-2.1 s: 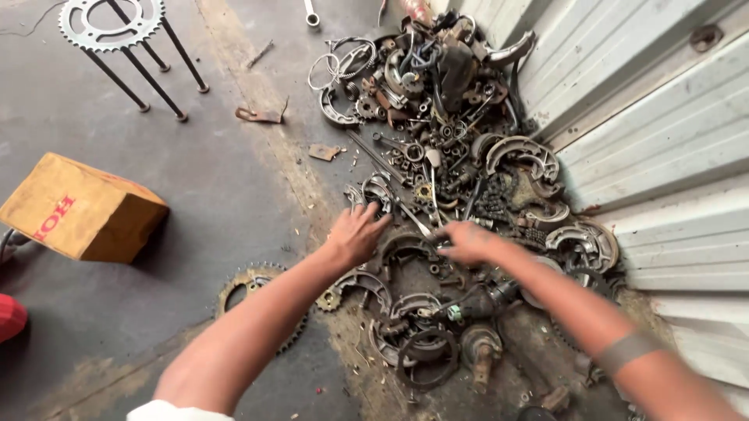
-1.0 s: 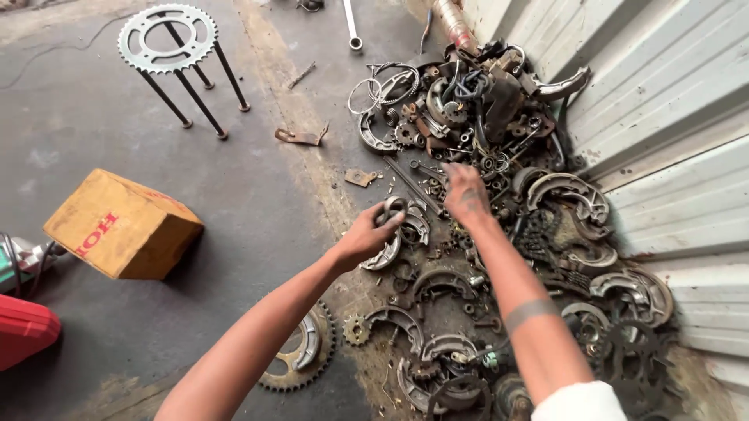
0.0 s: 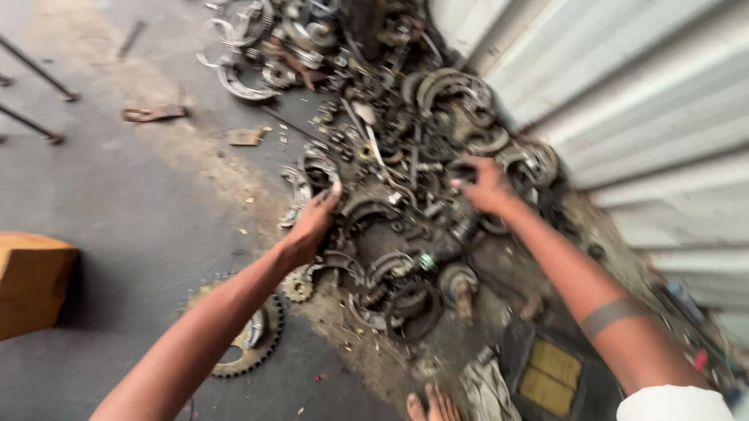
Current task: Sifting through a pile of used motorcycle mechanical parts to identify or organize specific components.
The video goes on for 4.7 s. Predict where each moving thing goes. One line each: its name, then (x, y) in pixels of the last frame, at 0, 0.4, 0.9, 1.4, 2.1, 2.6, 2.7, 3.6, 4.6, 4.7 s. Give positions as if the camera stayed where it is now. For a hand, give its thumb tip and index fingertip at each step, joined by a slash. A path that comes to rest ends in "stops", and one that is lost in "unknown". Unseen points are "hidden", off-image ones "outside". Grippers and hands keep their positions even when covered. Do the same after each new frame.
bunch of steel bearing rings: (326, 194) (348, 224) (319, 241) (298, 237) (282, 249) (284, 241) (289, 239) (393, 159) (357, 150) (350, 154)
dark clutch plate ring: (413, 311) (413, 311) (413, 311) (413, 311) (384, 235) (339, 308) stops
black cylindrical part with cable: (451, 240) (451, 240) (423, 247) (441, 242) (433, 259) (425, 274) (410, 270) (425, 260) stops
silver brake shoe pair: (529, 160) (529, 160) (529, 160) (529, 160) (529, 160) (529, 160) (529, 160) (529, 160) (511, 152) (505, 151)
left hand: (337, 184)/(345, 194) (356, 219)/(354, 218) (330, 231)/(327, 237) (310, 230)/(313, 240) (294, 237)/(298, 249) (297, 232)/(299, 246) (302, 233)/(308, 243) (405, 158)/(401, 171) (371, 146)/(365, 163) (365, 149)/(358, 165)
right hand: (449, 185)/(452, 166) (424, 272)/(456, 237) (418, 279)/(400, 262) (439, 271)/(423, 255) (390, 216)/(388, 198) (369, 315)/(369, 274) (389, 295)/(388, 266) (393, 227)/(390, 219) (523, 162)/(531, 134) (516, 162)/(524, 122)

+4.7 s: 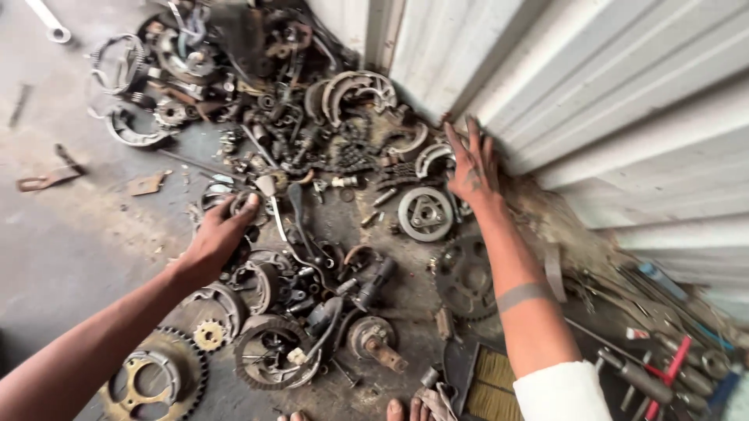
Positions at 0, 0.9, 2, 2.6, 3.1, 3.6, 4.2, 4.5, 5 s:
bunch of steel bearing rings: (241, 205) (207, 211) (206, 224) (182, 203) (170, 206) (158, 192) (153, 195) (153, 194) (162, 196)
silver brake shoe pair: (439, 160) (393, 230) stops
stack of worn brake shoes: (356, 95) (356, 95) (330, 113) (293, 127) (218, 110) stops
dark housing with blue hoses: (238, 35) (238, 35) (238, 35) (238, 35) (238, 35) (238, 35) (218, 35) (248, 56) (304, 79)
left hand: (256, 197)/(256, 213) (222, 200)/(230, 214) (213, 212)/(221, 215) (184, 190)/(194, 195) (172, 194)/(188, 200) (158, 180)/(178, 195) (154, 184)/(169, 192) (153, 182)/(165, 190) (165, 182)/(174, 193)
right hand: (449, 172)/(448, 130) (384, 149)/(372, 141) (318, 115)/(297, 95) (318, 152)/(310, 130) (224, 126)/(241, 74) (238, 134)/(232, 104) (227, 62)/(179, 49) (243, 58)/(233, 54) (317, 86)/(307, 75)

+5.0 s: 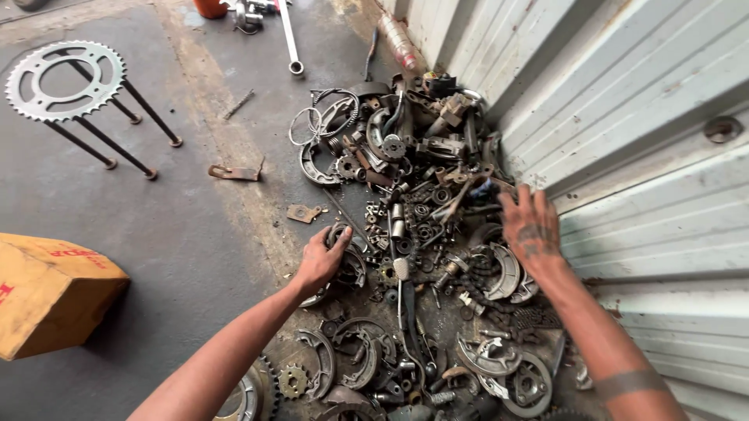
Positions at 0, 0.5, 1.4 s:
dark housing with blue hoses: (497, 196) (539, 243) (534, 235)
right hand: (514, 212)/(508, 198) (545, 246)/(560, 233) (413, 170)/(424, 150)

